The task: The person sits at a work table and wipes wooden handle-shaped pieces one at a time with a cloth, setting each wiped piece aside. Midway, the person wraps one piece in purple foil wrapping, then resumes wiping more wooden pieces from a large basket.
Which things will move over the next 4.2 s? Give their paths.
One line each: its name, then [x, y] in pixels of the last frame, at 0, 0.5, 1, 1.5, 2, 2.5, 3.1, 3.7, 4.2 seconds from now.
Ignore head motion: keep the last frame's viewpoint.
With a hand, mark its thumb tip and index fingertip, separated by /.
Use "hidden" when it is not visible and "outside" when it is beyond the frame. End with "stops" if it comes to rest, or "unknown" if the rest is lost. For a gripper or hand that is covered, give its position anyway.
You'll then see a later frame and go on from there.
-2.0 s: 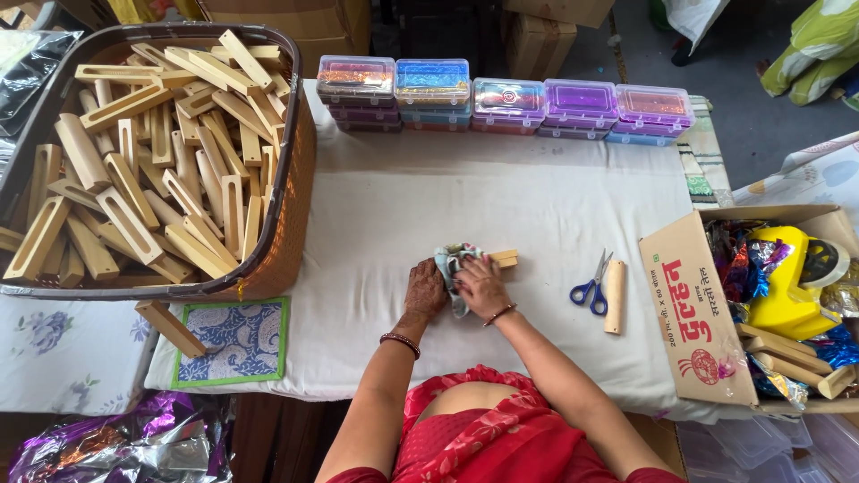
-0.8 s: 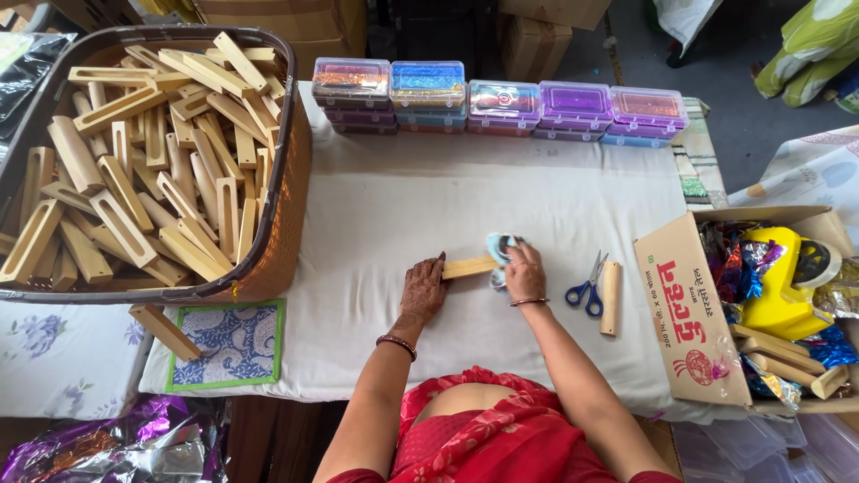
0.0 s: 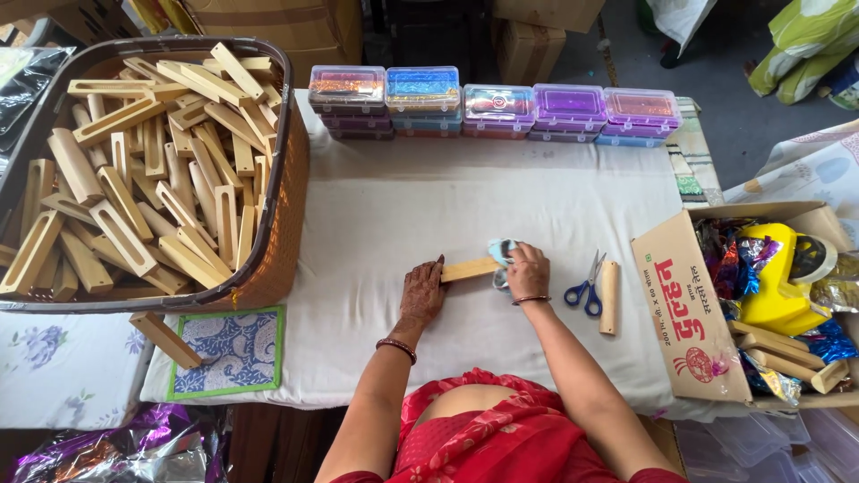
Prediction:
light blue floral cloth: [501, 258] [461, 259] [483, 251] [484, 255] [456, 262] [493, 254] [481, 258] [456, 264] [572, 266]
wooden handle piece: [470, 270] [494, 262] [463, 269] [458, 269] [493, 264] [464, 268] [456, 270] [493, 258] [475, 266]
right hand: [514, 265]/[510, 253] [467, 284]/[460, 272] [492, 263]/[487, 249] [468, 278]/[475, 251] [441, 280]/[442, 255] [488, 266]/[487, 252] [468, 271]/[466, 254] [452, 292]/[447, 268] [575, 241]/[585, 220]

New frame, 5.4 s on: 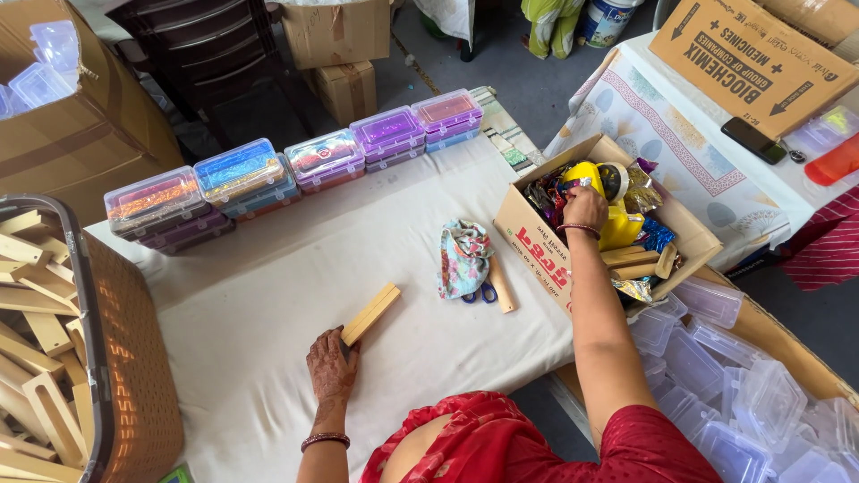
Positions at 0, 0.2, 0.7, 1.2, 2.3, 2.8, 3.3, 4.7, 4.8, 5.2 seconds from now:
wooden handle piece: [370, 314] [370, 314] [370, 314] [369, 315] hidden [330, 310] [364, 342] [366, 341] hidden hidden
purple and silver foil sheet: [570, 188] [576, 185] [579, 187] [568, 201] [347, 336] [363, 337] [349, 322] [361, 327] stops
left hand: [357, 343]/[340, 328] [357, 343]/[340, 327] [357, 343]/[340, 328] [357, 345]/[341, 329] [305, 324]/[263, 323] [323, 316]/[317, 312] [320, 320]/[316, 303] [346, 362]/[337, 344] [355, 369]/[334, 345] [338, 348]/[332, 340]
right hand: [570, 195]/[570, 189] [570, 191]/[570, 186] [559, 189]/[558, 186] [511, 190]/[509, 191] [380, 315]/[358, 292] [347, 319]/[343, 294] [381, 342]/[365, 326] [395, 356]/[388, 332] [391, 342]/[385, 329] [377, 324]/[378, 314]

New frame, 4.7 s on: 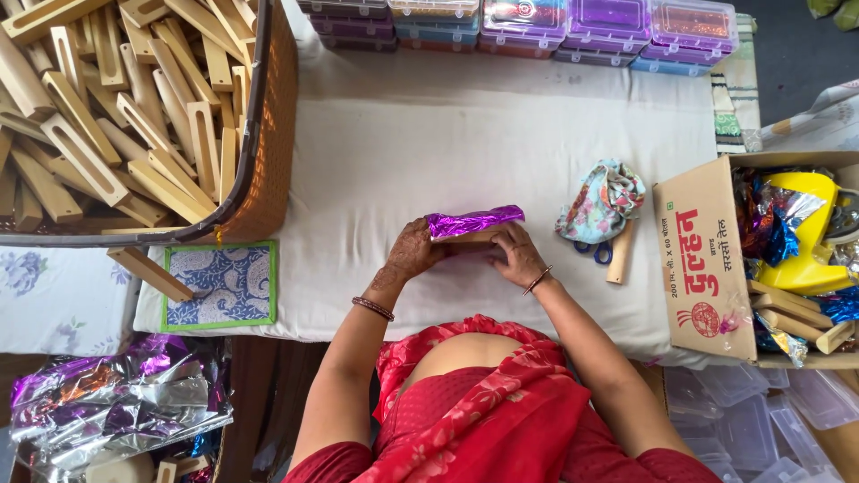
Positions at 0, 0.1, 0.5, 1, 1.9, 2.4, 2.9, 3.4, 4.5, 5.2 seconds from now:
purple and silver foil sheet: [475, 223] [475, 228] [472, 221] [467, 211] [461, 200] [460, 202] [459, 199] [458, 195] [461, 198] [462, 207]
left hand: [450, 247]/[450, 227] [457, 258]/[448, 227] [445, 230]/[442, 220] [448, 223]/[442, 217] [447, 214]/[435, 204] [438, 212]/[440, 204] [464, 240]/[457, 221] [466, 233]/[463, 214] [457, 226]/[451, 215] [455, 221]/[446, 213]
right hand: [488, 264]/[493, 240] [491, 250]/[492, 235] [487, 227]/[492, 218] [487, 222]/[494, 218] [481, 232]/[467, 218] [476, 243]/[466, 217] [481, 239]/[489, 217] [484, 229]/[471, 213] [480, 200]/[506, 165] [477, 219]/[479, 202]

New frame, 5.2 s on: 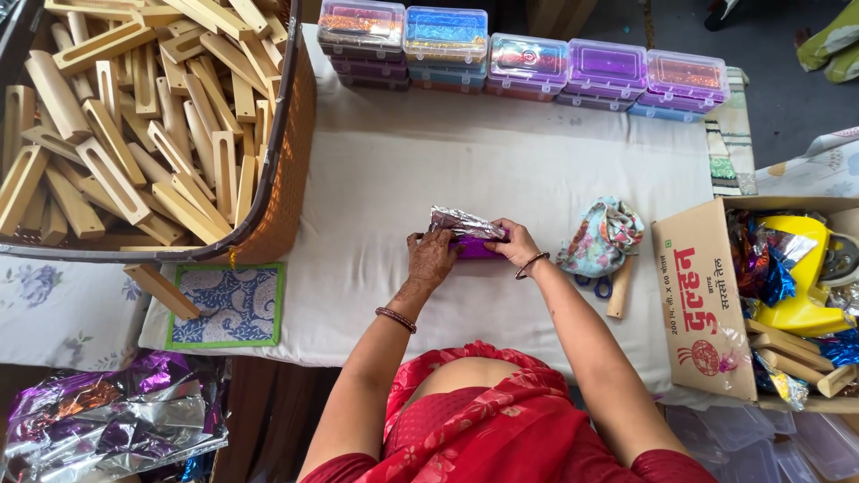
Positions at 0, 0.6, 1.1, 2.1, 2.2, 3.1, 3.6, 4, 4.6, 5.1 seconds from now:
purple and silver foil sheet: [468, 233] [470, 249] [469, 253] [472, 253] [474, 251] [476, 248] [480, 252] [485, 250] stops
left hand: [462, 247]/[453, 238] [442, 251]/[447, 234] [438, 251]/[448, 243] [461, 268]/[462, 234] [460, 260]/[464, 240] [453, 248]/[459, 241] [464, 256]/[459, 241] [465, 252]/[465, 236] [472, 251]/[476, 228] [470, 253]/[481, 237]
right hand: [483, 245]/[485, 229] [489, 249]/[485, 234] [500, 255]/[484, 242] [502, 251]/[485, 243] [504, 251]/[486, 242] [498, 261]/[494, 246] [498, 253]/[496, 247] [500, 250]/[500, 244] [512, 262]/[505, 242] [525, 272]/[536, 257]

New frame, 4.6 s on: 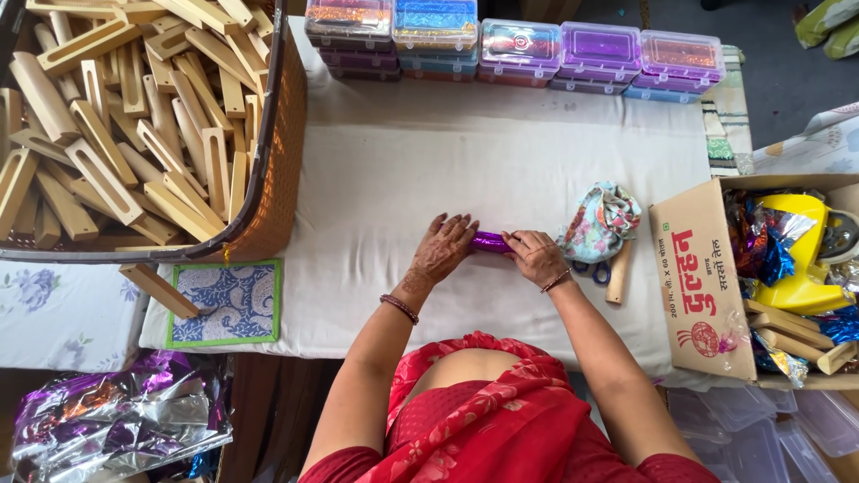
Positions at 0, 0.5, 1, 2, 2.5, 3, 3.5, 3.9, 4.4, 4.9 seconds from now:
purple and silver foil sheet: [486, 241] [484, 240] [499, 237] [494, 237] [499, 234] [494, 269] [495, 264] [505, 269] [515, 217] [511, 210]
clear plastic box: hidden hidden hidden [695, 423] outside [513, 217] [513, 218] [513, 218] [513, 218] [522, 218]
left hand: [469, 244]/[472, 221] [467, 247]/[477, 230] [477, 242]/[486, 237] [476, 240]/[481, 231] [478, 237]/[485, 231] [471, 267]/[484, 258] [478, 265]/[489, 255] [475, 223]/[450, 205] [480, 188]/[476, 174] [495, 239]/[486, 234]
right hand: [510, 254]/[502, 234] [523, 263]/[533, 248] [730, 412]/[735, 429] [707, 427]/[730, 450] outside [537, 211]/[537, 198] [505, 279]/[501, 261] [531, 283]/[524, 270] [539, 231]/[537, 221] [529, 222]/[527, 210]

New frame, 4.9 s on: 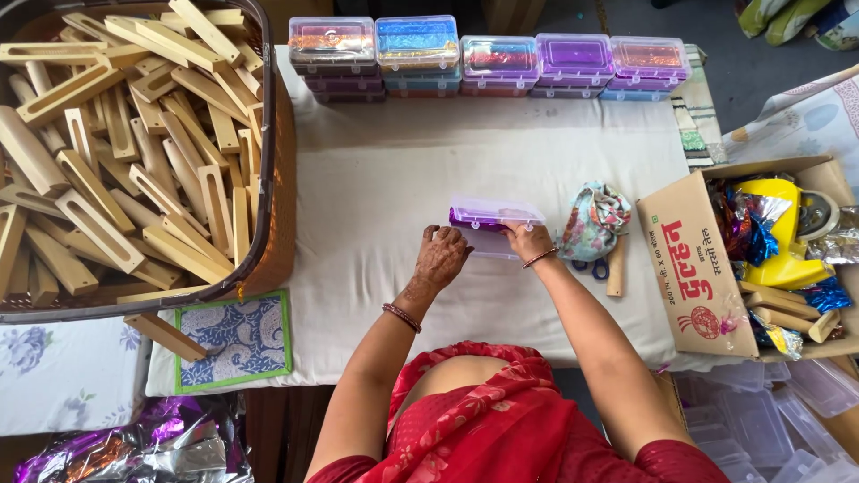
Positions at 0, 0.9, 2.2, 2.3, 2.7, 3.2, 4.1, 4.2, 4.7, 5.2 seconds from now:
light blue floral cloth: [593, 221] [593, 221] [593, 221] [593, 221] [593, 221] [585, 208] [520, 227] [521, 228] [526, 228] [534, 221]
purple and silver foil sheet: [483, 219] [480, 214] [494, 214] [499, 208] [566, 149] [577, 135] stops
clear plastic box: [495, 225] [493, 224] [495, 224] [500, 218] [562, 156] [576, 144] stops
pair of slotted wooden pieces: hidden hidden hidden hidden hidden hidden hidden hidden [168, 163] [472, 195]
left hand: [471, 250]/[462, 245] [467, 246]/[466, 238] [459, 257]/[458, 233] [451, 262]/[446, 239] [454, 267]/[448, 248] [457, 265]/[451, 244] [212, 206]/[182, 201] [211, 206]/[175, 190] [191, 181]/[154, 146] [449, 196]/[440, 187]
right hand: [502, 229]/[499, 217] [501, 221]/[494, 205] [501, 262]/[479, 250] [514, 249]/[489, 238] [565, 201]/[547, 171] [585, 217]/[573, 199] [514, 242]/[513, 219] [515, 242]/[513, 220] [516, 244]/[514, 223] [533, 238]/[525, 220]

